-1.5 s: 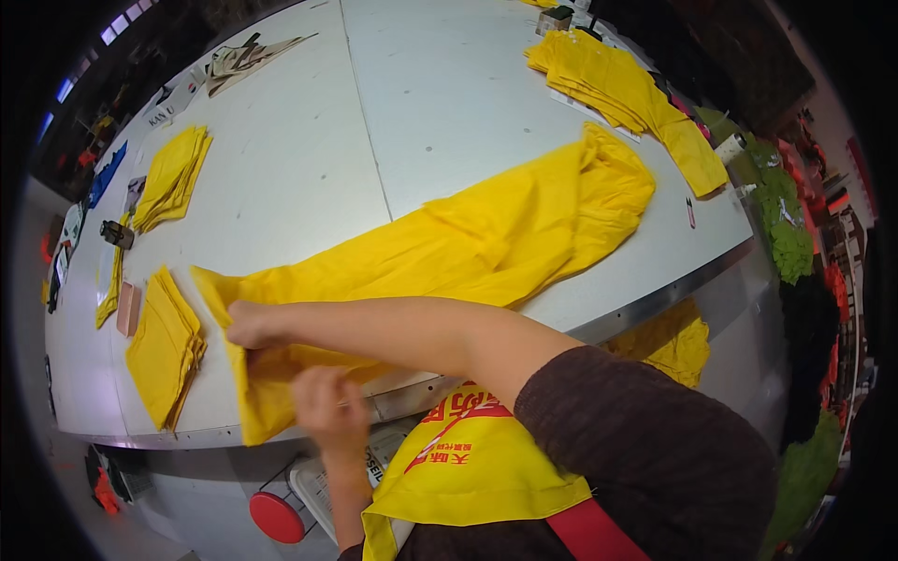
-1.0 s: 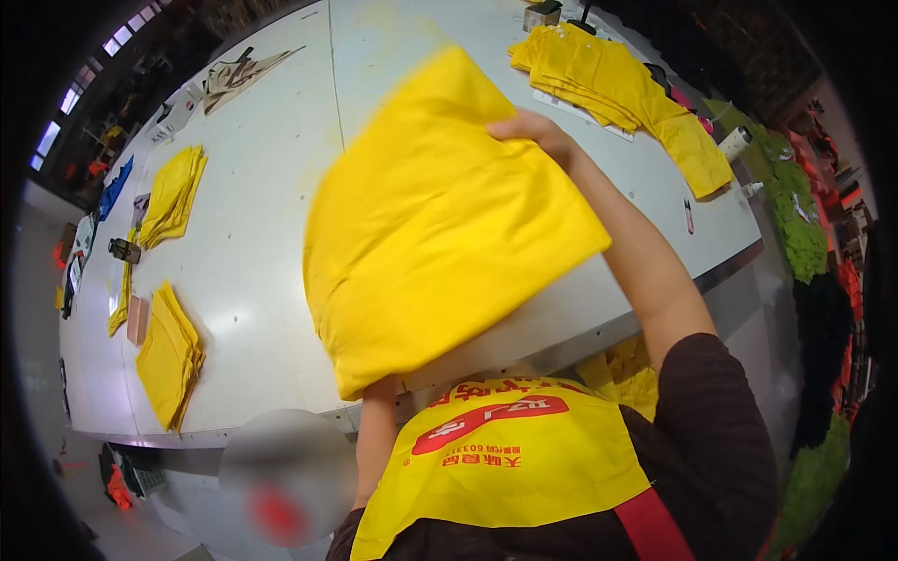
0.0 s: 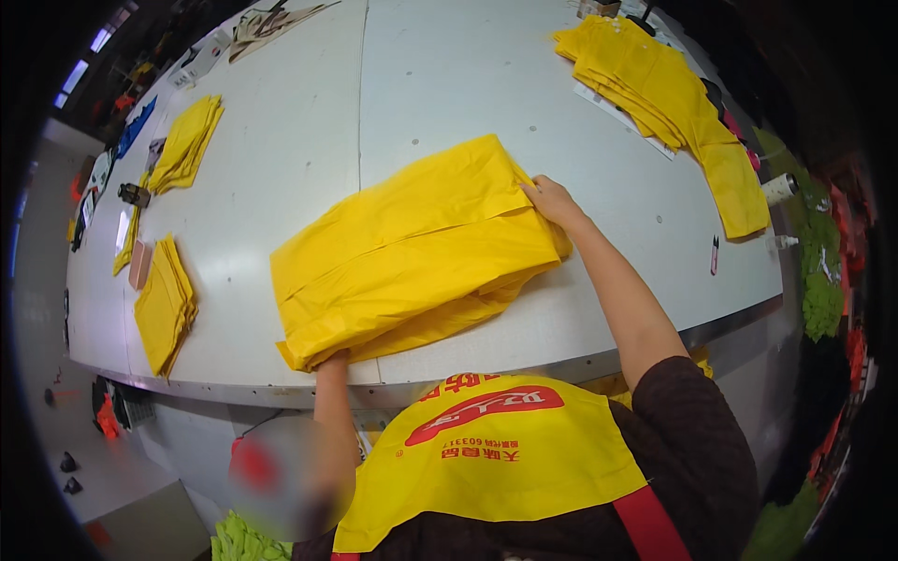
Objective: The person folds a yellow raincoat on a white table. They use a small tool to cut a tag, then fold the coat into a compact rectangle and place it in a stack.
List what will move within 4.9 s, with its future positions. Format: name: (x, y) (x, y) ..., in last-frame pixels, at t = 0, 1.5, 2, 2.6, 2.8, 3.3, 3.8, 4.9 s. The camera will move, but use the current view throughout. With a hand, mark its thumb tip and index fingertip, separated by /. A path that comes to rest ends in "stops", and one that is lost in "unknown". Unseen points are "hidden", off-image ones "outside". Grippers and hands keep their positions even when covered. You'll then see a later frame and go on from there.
left hand: (343, 317)/(321, 298) (444, 348)/(441, 325) (446, 322)/(441, 302) (397, 305)/(397, 286) (396, 301)/(395, 283) (417, 322)/(405, 306) (411, 320)/(399, 305) (403, 272)/(370, 241)
right hand: (522, 184)/(534, 188) (516, 258)/(517, 220) (490, 323)/(486, 302) (468, 298)/(460, 284) (457, 313)/(440, 300) (466, 316)/(450, 302) (564, 265)/(539, 248) (485, 231)/(500, 189)

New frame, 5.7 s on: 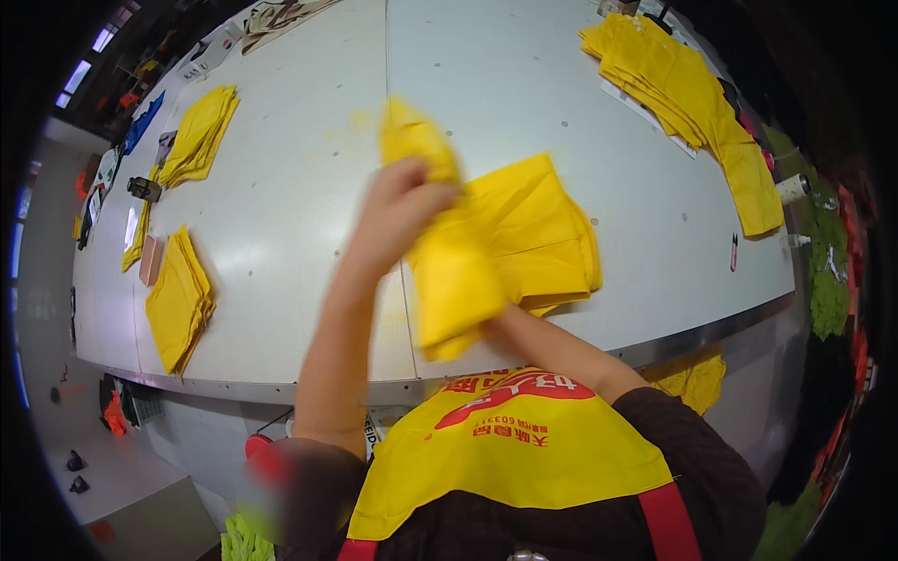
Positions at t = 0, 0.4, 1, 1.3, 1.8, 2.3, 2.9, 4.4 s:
yellow raincoat: (494, 241) (521, 239) (523, 242) (466, 244) (445, 278) (471, 304) (446, 289) (539, 295)
yellow packaging bag with printed front: (175, 300) (175, 300) (175, 300) (175, 300) (175, 300) (175, 300) (175, 300) (320, 296)
left hand: (447, 193)/(440, 197) (515, 259)/(499, 219) (516, 270)/(499, 228) (495, 344)/(471, 299) (428, 323)/(427, 306) (466, 354)/(462, 342) (467, 327)/(464, 319) (409, 317)/(407, 312)
right hand: (455, 243)/(441, 234) (491, 253)/(467, 244) (612, 246)/(614, 244) (550, 266)/(542, 265) (525, 319)/(534, 320) (449, 266)/(457, 243) (464, 283)/(464, 260) (553, 309)/(540, 269)

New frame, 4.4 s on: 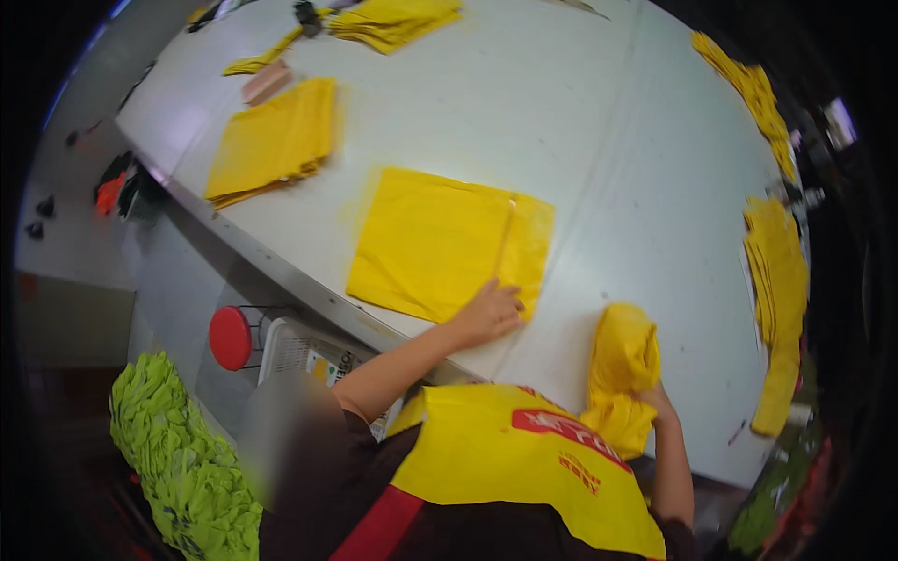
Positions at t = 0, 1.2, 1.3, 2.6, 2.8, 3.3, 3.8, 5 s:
yellow raincoat: (622, 376) (584, 359) (582, 357) (591, 393) (592, 380) (596, 365) (605, 332) (614, 323)
yellow packaging bag with printed front: (449, 248) (555, 271) (561, 276) (625, 287) (650, 283) (639, 296) (648, 277) (659, 294)
left hand: (517, 324)/(513, 318) (522, 343)/(522, 341) (531, 345)/(532, 343) (554, 396)/(555, 391) (531, 351)/(530, 342) (537, 415)/(529, 401) (557, 357)/(543, 367) (575, 358)/(579, 351)
right hand: (629, 395)/(631, 356) (605, 371)/(613, 322) (605, 367)/(617, 320) (611, 357)/(624, 322) (619, 350)/(625, 321) (624, 335)/(622, 316) (638, 285)/(650, 262) (600, 352)/(630, 323)

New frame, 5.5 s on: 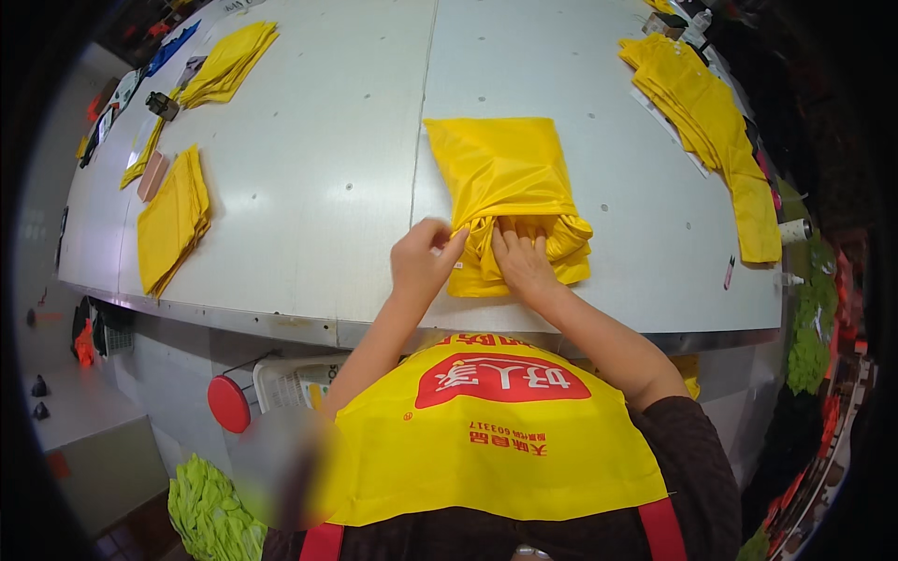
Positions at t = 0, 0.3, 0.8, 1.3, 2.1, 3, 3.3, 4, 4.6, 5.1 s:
yellow raincoat: (540, 236) (555, 238) (567, 239) (562, 223) (549, 243) (503, 242) (498, 252) (490, 262) stops
yellow packaging bag with printed front: (505, 171) (508, 166) (501, 170) (500, 164) (498, 178) (493, 178) (494, 184) (485, 193) stops
left hand: (466, 240)/(450, 241) (494, 215)/(472, 207) (488, 234)/(482, 232) (511, 220)/(495, 222) (531, 245)/(514, 251) (444, 247)/(447, 205) (441, 239)/(444, 210) (489, 458)/(486, 462) (473, 483)/(477, 488) (426, 300)/(408, 279)
right hand: (509, 257)/(497, 224) (496, 267)/(494, 230) (498, 264)/(488, 246) (482, 206)/(484, 182) (509, 178)/(516, 154) (513, 251)/(521, 229) (526, 280)/(521, 264) (522, 312)/(521, 305) (519, 331)/(523, 325) (514, 289)/(499, 268)

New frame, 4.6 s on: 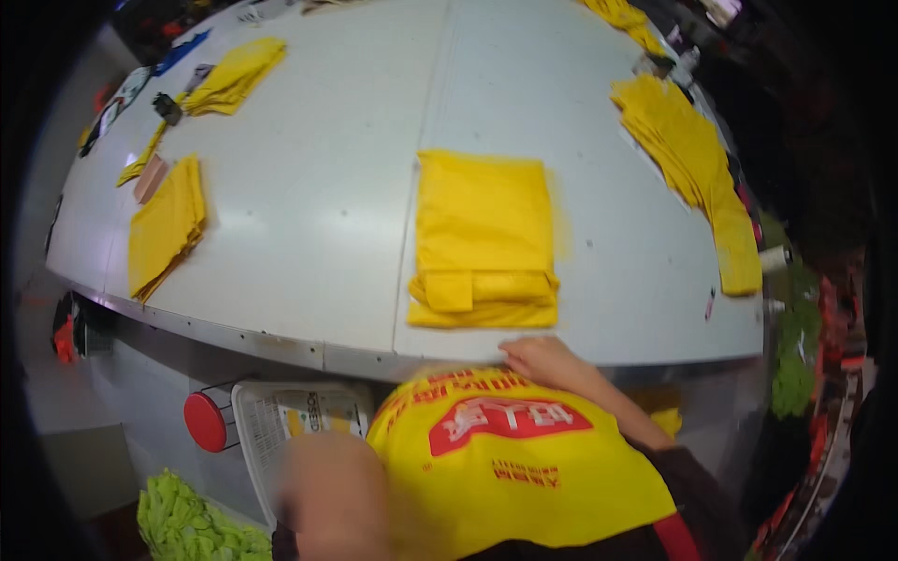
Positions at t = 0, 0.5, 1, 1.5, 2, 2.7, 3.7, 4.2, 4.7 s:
yellow raincoat: (481, 290) (485, 288) (471, 265) (461, 276) (461, 249) (463, 280) (497, 306) (479, 310) (465, 309)
yellow packaging bag with printed front: (484, 222) (484, 222) (483, 204) (485, 209) (482, 210) (485, 215) (485, 241) (476, 248) (474, 247)
left hand: (484, 481)/(490, 482) (419, 324)/(403, 302) (438, 298)/(426, 295) (461, 299)/(471, 300) (442, 309)/(448, 326) (453, 317)/(446, 312) (503, 343)/(489, 338) (533, 329)/(529, 319) (521, 312)/(518, 302)
right hand: (509, 358)/(512, 353) (505, 317)/(492, 296) (504, 274)/(490, 254) (478, 290)/(464, 254) (482, 255)/(462, 231) (490, 284)/(464, 271) (540, 317)/(547, 247) (535, 304)/(542, 252) (534, 302)/(540, 298)

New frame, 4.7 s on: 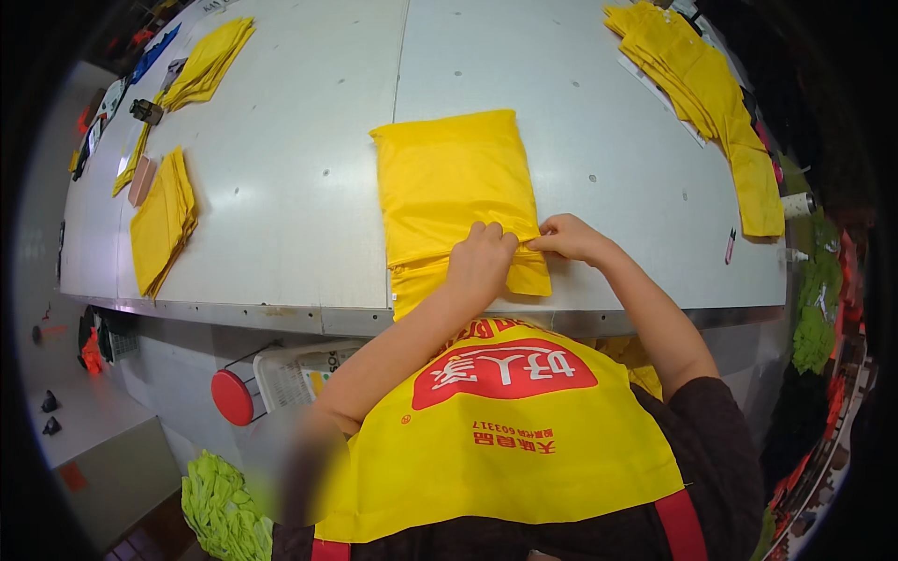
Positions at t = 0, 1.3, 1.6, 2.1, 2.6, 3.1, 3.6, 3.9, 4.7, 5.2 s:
yellow packaging bag with printed front: (457, 194) (459, 204) (467, 204) (373, 265) (404, 414) (352, 392) stops
crumpled yellow raincoat: hidden hidden hidden hidden hidden hidden (647, 376) (647, 376) (682, 379) (731, 415)
left hand: (512, 259)/(508, 248) (387, 250)/(387, 238) (475, 302)/(476, 265) (323, 407)/(314, 383) (367, 460)/(377, 452) (326, 450)/(330, 451) (418, 443)/(415, 439) (495, 384)/(497, 373) (606, 274)/(590, 249) (606, 284)/(598, 263)
right hand: (529, 246)/(536, 241) (435, 248)/(444, 234) (514, 223)/(513, 207) (420, 245)/(400, 194) (378, 408)/(384, 389) (297, 393)/(296, 371) (528, 403)/(535, 393) (560, 446)/(564, 442) (651, 389)/(651, 387) (731, 470)/(733, 457)

